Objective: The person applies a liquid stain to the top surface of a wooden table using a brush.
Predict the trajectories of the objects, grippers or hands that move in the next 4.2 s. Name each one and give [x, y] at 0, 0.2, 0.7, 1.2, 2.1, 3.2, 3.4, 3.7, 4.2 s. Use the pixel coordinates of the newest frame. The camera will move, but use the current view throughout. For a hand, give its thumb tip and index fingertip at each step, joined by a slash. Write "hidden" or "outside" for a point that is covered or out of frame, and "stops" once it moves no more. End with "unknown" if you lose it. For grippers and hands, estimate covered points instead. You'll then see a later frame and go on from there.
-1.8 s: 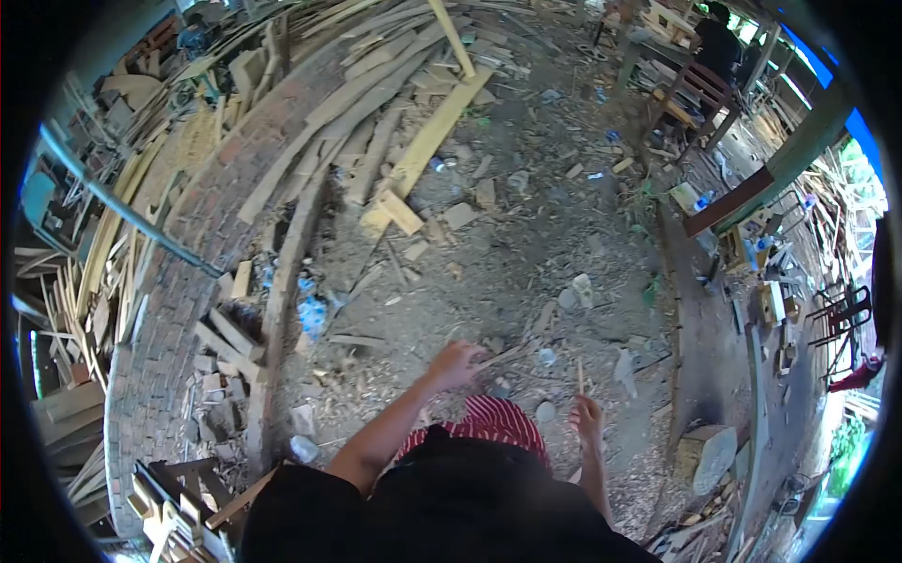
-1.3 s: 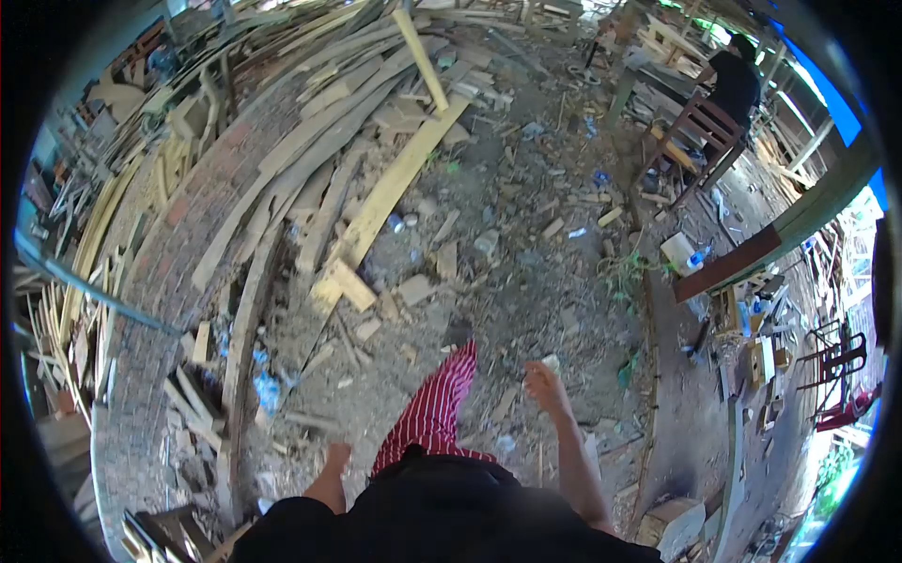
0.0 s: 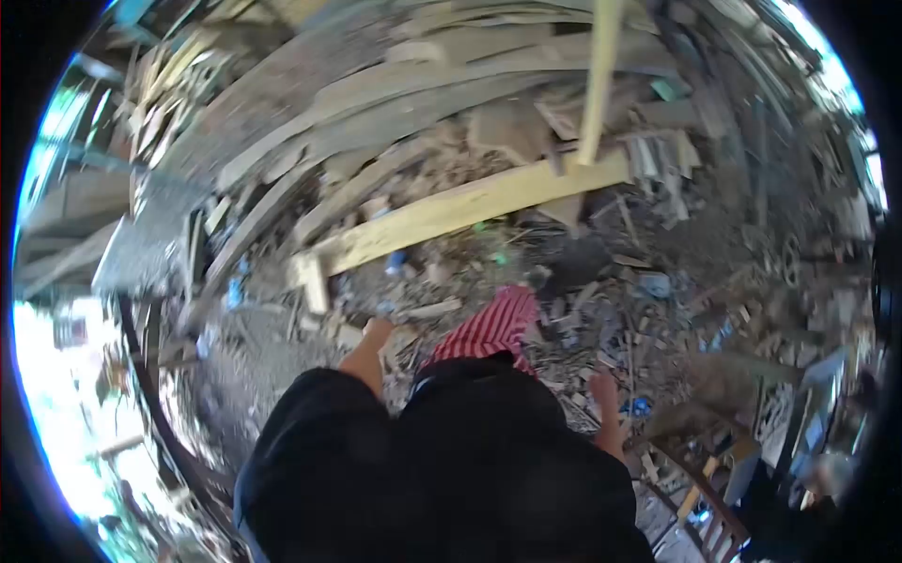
left hand: [402, 325]/[401, 323] [574, 183]/[568, 183] [672, 158]/[663, 159] [684, 70]/[678, 69] [794, 126]/[792, 128] [792, 138]/[791, 139] [835, 150]/[833, 150] [850, 158]/[849, 158] [810, 144]/[807, 145]
right hand: [593, 374]/[589, 375] [645, 363]/[645, 359] [702, 353]/[699, 351] [759, 243]/[757, 243] [814, 236]/[810, 236] [833, 206]/[830, 208] [837, 209]/[834, 210] [841, 203]/[838, 203] [844, 217]/[841, 220]

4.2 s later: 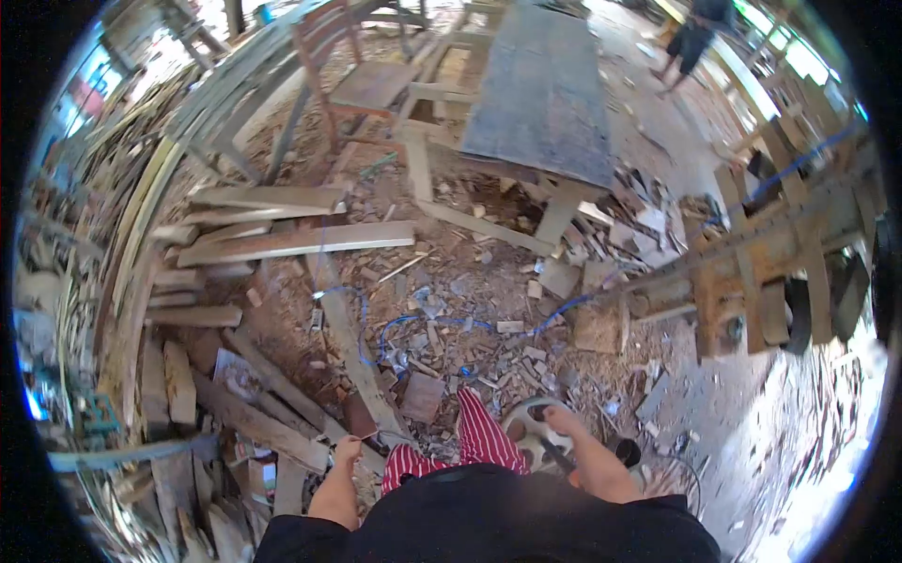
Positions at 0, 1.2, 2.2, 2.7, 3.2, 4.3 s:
dark weathered wooden board: [540, 96] [540, 96] [540, 96] [540, 96] [549, 99] [549, 58]
left hand: [359, 441]/[361, 440] [508, 229]/[511, 231] [428, 318]/[432, 319] [480, 241]/[483, 246] [492, 154]/[478, 177] [496, 145]/[486, 171]
right hand: [545, 416]/[544, 416] [580, 360]/[579, 355] [630, 345]/[626, 348] [615, 257]/[609, 259] [605, 178]/[613, 164] [635, 129]/[635, 137]

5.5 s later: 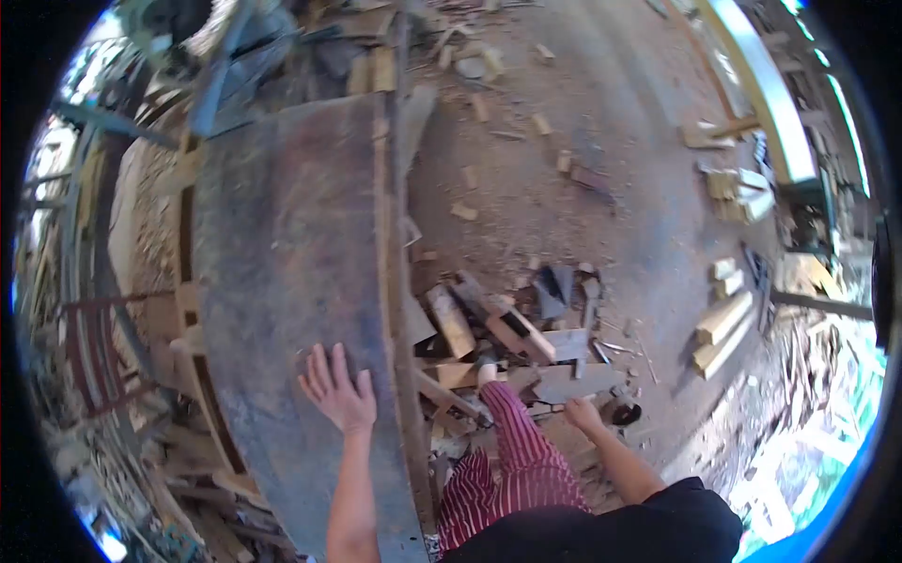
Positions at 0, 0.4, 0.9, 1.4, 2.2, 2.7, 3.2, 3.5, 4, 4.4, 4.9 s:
dark weathered wooden board: [293, 289] [592, 384] stops
left hand: [361, 370]/[336, 347] [371, 370]/[347, 349] [547, 320]/[556, 286] [558, 176]/[554, 176] [695, 93]/[688, 94] [708, 57]/[709, 62] [740, 110]/[737, 113] [757, 149]/[753, 151] [736, 119]/[734, 120] [739, 120]/[734, 121] [742, 124]/[738, 126]
right hand: [565, 407]/[565, 406] [531, 354]/[525, 345] [601, 412]/[593, 411] [646, 301]/[639, 299] [729, 220]/[725, 220] [768, 57]/[762, 52] [760, 79]/[758, 90] [762, 123]/[761, 127] [748, 161]/[745, 165] [753, 161]/[749, 164] [754, 169]/[751, 173]

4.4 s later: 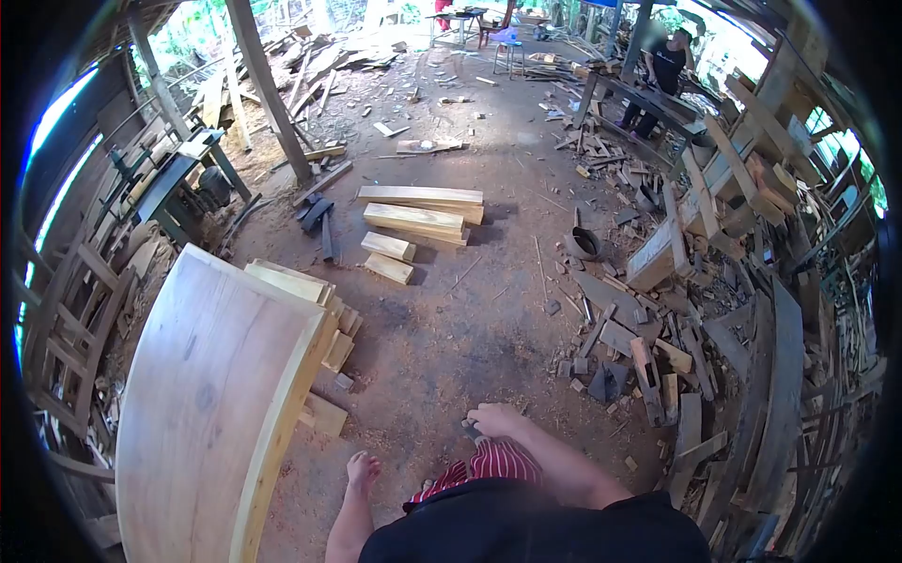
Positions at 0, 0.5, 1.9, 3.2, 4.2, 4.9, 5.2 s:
left hand: [364, 453]/[365, 452] [367, 447]/[368, 445] [384, 451]/[384, 450] [179, 253]/[173, 259] [135, 252]/[130, 256] [155, 372]/[162, 378] [128, 406]/[135, 414]
right hand: [478, 424]/[475, 421] [482, 414]/[478, 409] [445, 340]/[438, 339] [300, 175]/[302, 175] [185, 213]/[187, 215] [115, 331]/[117, 333] [111, 331]/[113, 332]

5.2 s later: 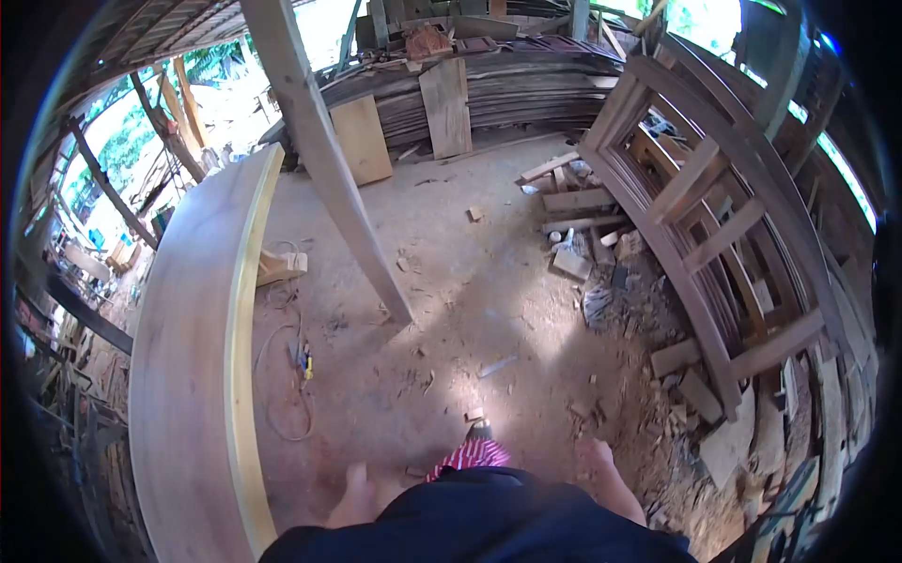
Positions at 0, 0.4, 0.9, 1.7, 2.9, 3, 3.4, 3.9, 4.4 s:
left hand: [367, 449]/[359, 445] [491, 229]/[485, 214] [425, 230]/[414, 230] [375, 166]/[365, 169] [282, 167]/[281, 170] [284, 171]/[284, 175] [269, 153]/[268, 158] [259, 143]/[258, 147] [248, 141]/[243, 147]
right hand: [583, 452]/[583, 450] [610, 387]/[614, 390] [574, 199]/[575, 193] [487, 146]/[487, 146] [347, 105]/[342, 101] [348, 110]/[344, 108] [313, 112]/[314, 116] [304, 115]/[307, 114] [311, 119]/[313, 125]

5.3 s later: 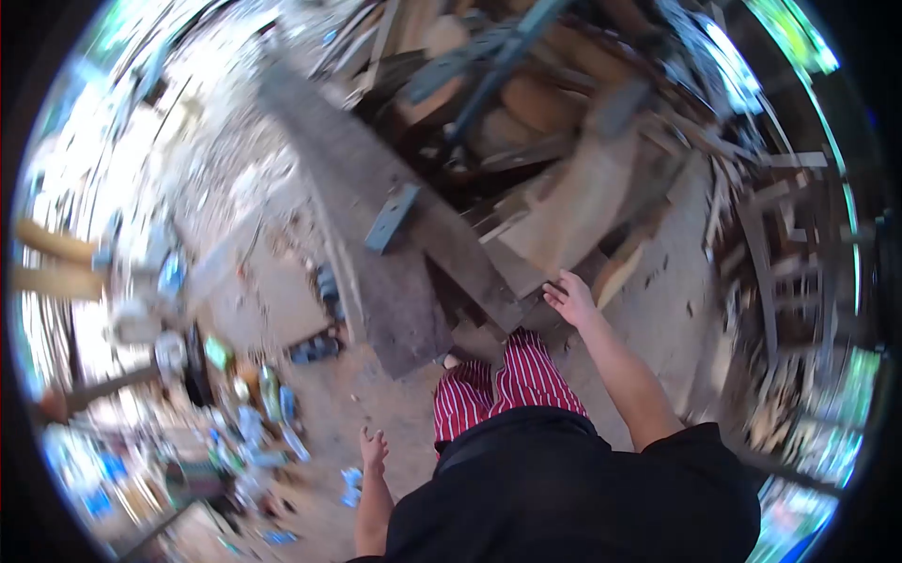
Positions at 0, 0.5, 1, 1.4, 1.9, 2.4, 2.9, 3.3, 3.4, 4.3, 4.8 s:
left hand: [381, 433]/[365, 426] [383, 276]/[372, 261] [599, 334]/[595, 307] [633, 348]/[644, 326] [657, 327]/[665, 313] [682, 365]/[693, 356] [728, 421]/[710, 430] [706, 468]/[696, 482] [669, 534]/[658, 546] outside outside
right hand: [565, 276]/[561, 275] [588, 385]/[586, 379] [610, 434]/[608, 431] [666, 444]/[673, 439] [661, 454]/[664, 454] [660, 451]/[661, 455] [660, 469]/[657, 466] [506, 509]/[502, 509] [465, 519]/[461, 521] outside outside

